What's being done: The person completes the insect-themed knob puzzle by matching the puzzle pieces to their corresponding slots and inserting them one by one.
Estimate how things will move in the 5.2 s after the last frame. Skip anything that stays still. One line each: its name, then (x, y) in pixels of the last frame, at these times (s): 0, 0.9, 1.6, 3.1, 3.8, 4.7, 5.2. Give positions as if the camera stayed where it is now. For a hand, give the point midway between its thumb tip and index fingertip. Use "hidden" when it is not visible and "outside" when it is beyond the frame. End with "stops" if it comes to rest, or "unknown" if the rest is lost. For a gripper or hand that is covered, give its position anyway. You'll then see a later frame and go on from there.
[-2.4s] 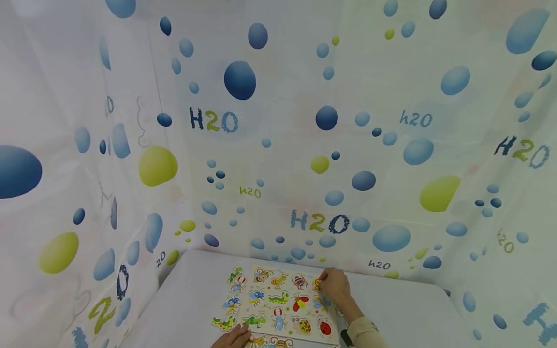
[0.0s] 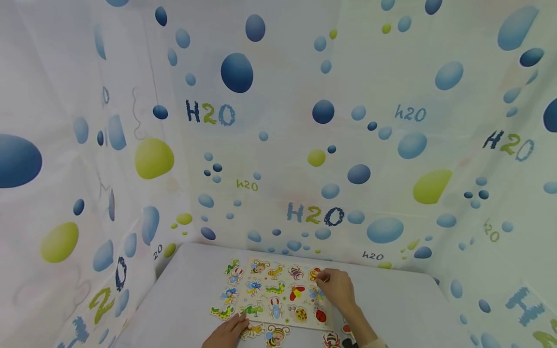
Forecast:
right hand: (311, 280) (315, 301) (316, 321) (322, 343) stops

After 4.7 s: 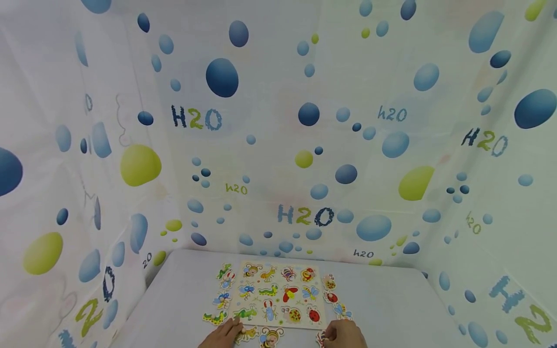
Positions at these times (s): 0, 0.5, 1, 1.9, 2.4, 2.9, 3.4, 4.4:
spider puzzle piece: (322, 339) (320, 338) (317, 332) (311, 318) (310, 315) (308, 311) (306, 308) (300, 299)
right hand: (318, 343) (317, 340) (314, 331) (308, 318) (307, 314) (303, 311) (301, 308) (295, 298)

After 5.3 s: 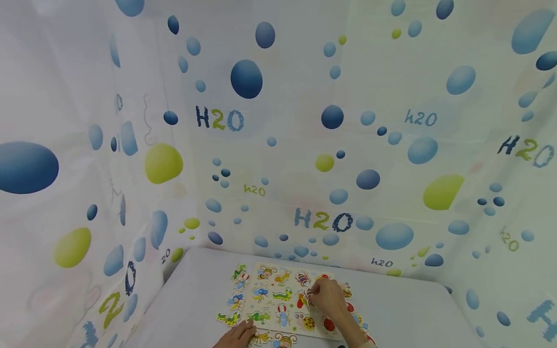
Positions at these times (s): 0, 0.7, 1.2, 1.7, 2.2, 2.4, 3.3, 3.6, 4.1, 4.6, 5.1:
spider puzzle piece: (309, 297) (306, 287) (302, 282) stops
right hand: (305, 296) (301, 288) (299, 282) (297, 281) (297, 279) (297, 279) (296, 279) (296, 278) (298, 279) (314, 278) (334, 288)

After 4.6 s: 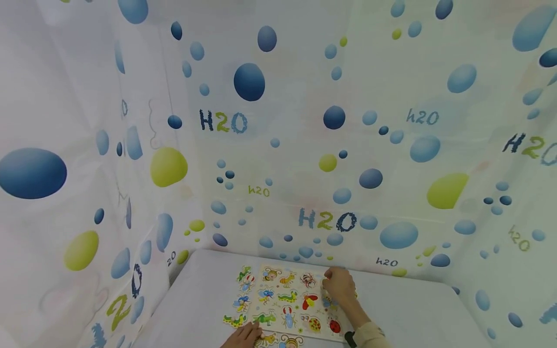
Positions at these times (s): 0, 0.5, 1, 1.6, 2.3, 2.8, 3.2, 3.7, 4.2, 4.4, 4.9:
yellow ladybug puzzle piece: (351, 291) (351, 291) (351, 291) (350, 290) (348, 290) (346, 290) (346, 290) (345, 292) (343, 293) (341, 293) (337, 295)
right hand: (319, 279) (339, 288) (345, 294) (345, 293) (344, 290) (342, 289) (342, 290) (342, 292) (339, 293) (338, 294) (334, 296)

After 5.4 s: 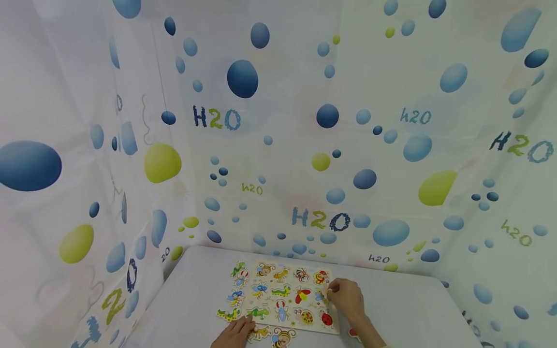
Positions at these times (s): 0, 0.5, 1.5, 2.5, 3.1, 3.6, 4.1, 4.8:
yellow ladybug puzzle piece: (326, 291) (322, 295) (314, 304) (305, 310) (301, 315) stops
right hand: (323, 292) (320, 296) (310, 305) (303, 309) (298, 315) stops

